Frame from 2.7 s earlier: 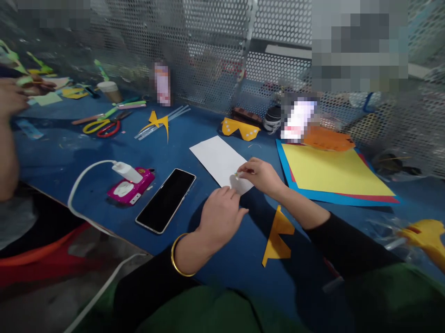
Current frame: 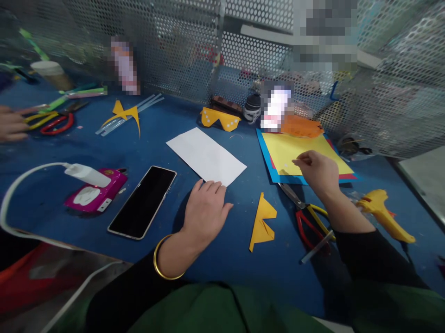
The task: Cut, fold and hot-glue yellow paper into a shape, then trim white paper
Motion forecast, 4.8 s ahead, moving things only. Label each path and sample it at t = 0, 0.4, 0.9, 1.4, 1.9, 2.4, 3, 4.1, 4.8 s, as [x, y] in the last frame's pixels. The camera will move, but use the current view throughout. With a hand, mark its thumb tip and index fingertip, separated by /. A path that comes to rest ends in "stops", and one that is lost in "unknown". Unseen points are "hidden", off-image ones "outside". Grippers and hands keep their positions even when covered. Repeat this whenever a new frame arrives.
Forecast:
white paper sheet: [207, 157] [207, 157] [207, 157] [206, 159] [204, 159] [206, 157] [237, 149] [226, 150] [229, 149]
scissors with red and yellow handles: [305, 212] [305, 212] [305, 212] [305, 212] [305, 212] [305, 212] [305, 212] [303, 209] [316, 210]
left hand: [230, 201]/[227, 191] [229, 191]/[221, 196] [225, 198]/[221, 186] [214, 188]/[216, 180] [223, 195]/[219, 192] [224, 197]/[220, 195] [234, 175]/[230, 181] [257, 173]/[249, 170] [258, 176]/[253, 176]
right hand: [297, 161]/[297, 162] [241, 168]/[244, 167] [237, 170]/[241, 168] [235, 170]/[241, 162] [228, 170]/[237, 167] [230, 165]/[238, 159] [276, 155]/[271, 150] [319, 231]/[314, 211] [317, 225]/[308, 198]

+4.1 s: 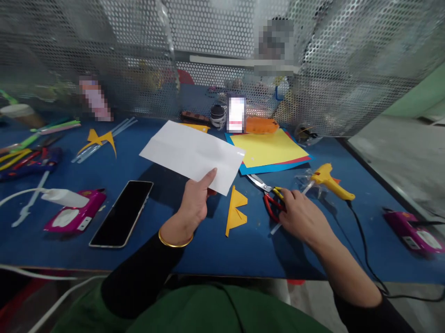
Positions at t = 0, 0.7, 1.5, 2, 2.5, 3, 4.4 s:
white paper sheet: [193, 155] [189, 154] [238, 164] [251, 194] [246, 139] [189, 169] [167, 165]
scissors with red and yellow handles: [270, 193] [276, 191] [301, 134] [297, 130] [321, 153] [258, 171] [253, 183]
left hand: [217, 168]/[213, 168] [217, 170]/[216, 172] [233, 200]/[235, 193] [225, 220]/[231, 220] [200, 165]/[214, 169] [232, 180]/[225, 174] [220, 170]/[214, 166]
right hand: [285, 209]/[279, 193] [280, 203]/[272, 183] [284, 134]/[289, 130] [280, 146]/[283, 132] [297, 143]/[312, 139] [240, 171]/[249, 162] [235, 187]/[242, 179]

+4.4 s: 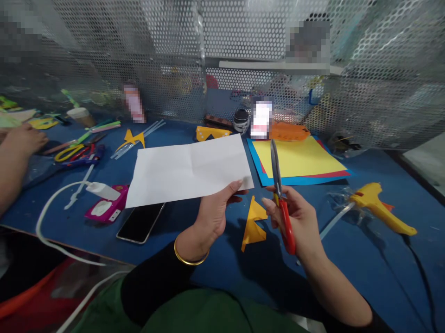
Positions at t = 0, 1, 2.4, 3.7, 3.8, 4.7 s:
white paper sheet: [191, 171] [177, 176] [179, 177] [177, 175] [177, 175] [185, 177]
scissors with red and yellow handles: [280, 201] [256, 218] stops
left hand: [243, 180]/[236, 175] [230, 177]/[224, 176] [230, 178]/[225, 177] [231, 177]/[223, 171] [231, 177]/[223, 172] [239, 183]/[232, 179]
right hand: [259, 201]/[266, 191] [241, 218]/[246, 208] [240, 220]/[247, 211] [240, 220]/[246, 217] [240, 219]/[245, 216] [243, 219]/[250, 220]

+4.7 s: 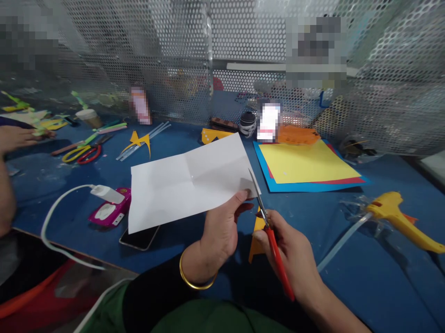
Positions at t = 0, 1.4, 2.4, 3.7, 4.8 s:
white paper sheet: [192, 182] [192, 179] [196, 183] [201, 185] [207, 188]
scissors with red and yellow handles: [268, 228] [270, 229] [273, 228] [276, 229] [280, 226]
left hand: [249, 190]/[241, 186] [249, 190]/[240, 182] [256, 197]/[246, 196] [260, 202]/[253, 202] [268, 209]/[262, 210]
right hand: [253, 229]/[260, 230] [253, 233]/[260, 220] [257, 230]/[259, 219] [259, 231]/[258, 219] [264, 230]/[261, 220]

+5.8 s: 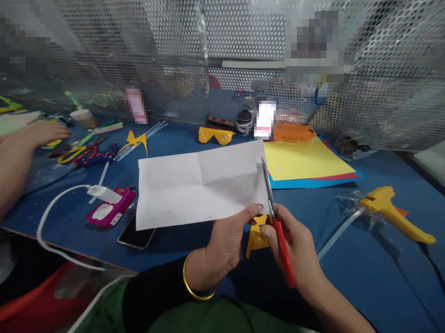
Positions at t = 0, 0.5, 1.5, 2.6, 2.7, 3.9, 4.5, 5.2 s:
white paper sheet: [203, 185] [202, 187] [203, 188] [209, 188] [209, 188] [210, 189] [216, 191] [217, 172]
scissors with red and yellow handles: [274, 219] [276, 219] [276, 219] [281, 219] [281, 219] [282, 218] [288, 216] [340, 196]
left hand: [261, 204]/[254, 205] [262, 205]/[259, 210] [264, 208]/[260, 209] [268, 212]/[264, 215] [269, 213]/[266, 218] [268, 214]/[262, 215] [275, 220]/[270, 215] [261, 203]/[254, 195]
right hand: [261, 226]/[259, 216] [263, 228]/[259, 215] [262, 227]/[260, 217] [265, 223]/[261, 213] [265, 223]/[261, 212] [265, 224]/[265, 216] [273, 219]/[267, 217] [328, 195]/[321, 186]

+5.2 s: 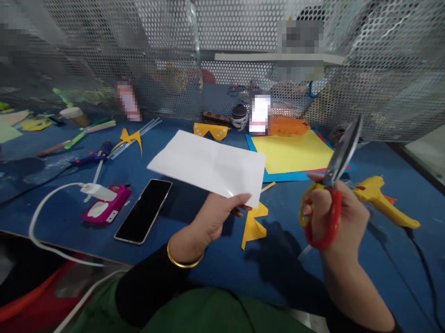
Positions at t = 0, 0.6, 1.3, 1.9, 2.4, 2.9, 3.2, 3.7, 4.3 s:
scissors with red and yellow handles: [329, 186] [304, 195] [309, 184] [288, 169] [305, 168] [299, 175] [292, 179] [278, 192] [272, 196]
thin white paper strip: [268, 187] [268, 187] [267, 196] [257, 177] [269, 185] [265, 189] [262, 194] [255, 200] [247, 196]
left hand: [254, 195]/[248, 189] [216, 180]/[208, 196] [241, 197]/[243, 200] [252, 197]/[252, 197] [253, 205]/[253, 205] [245, 197]/[245, 197] [240, 189]/[239, 191] [234, 184]/[233, 186] [227, 183]/[226, 188]
right hand: [317, 186]/[312, 178] [290, 189]/[302, 191] [291, 186]/[299, 177] [271, 171]/[281, 163] [285, 170]/[294, 163] [281, 179]/[281, 169] [278, 191]/[275, 177] [266, 204]/[261, 189] [258, 203]/[255, 194]

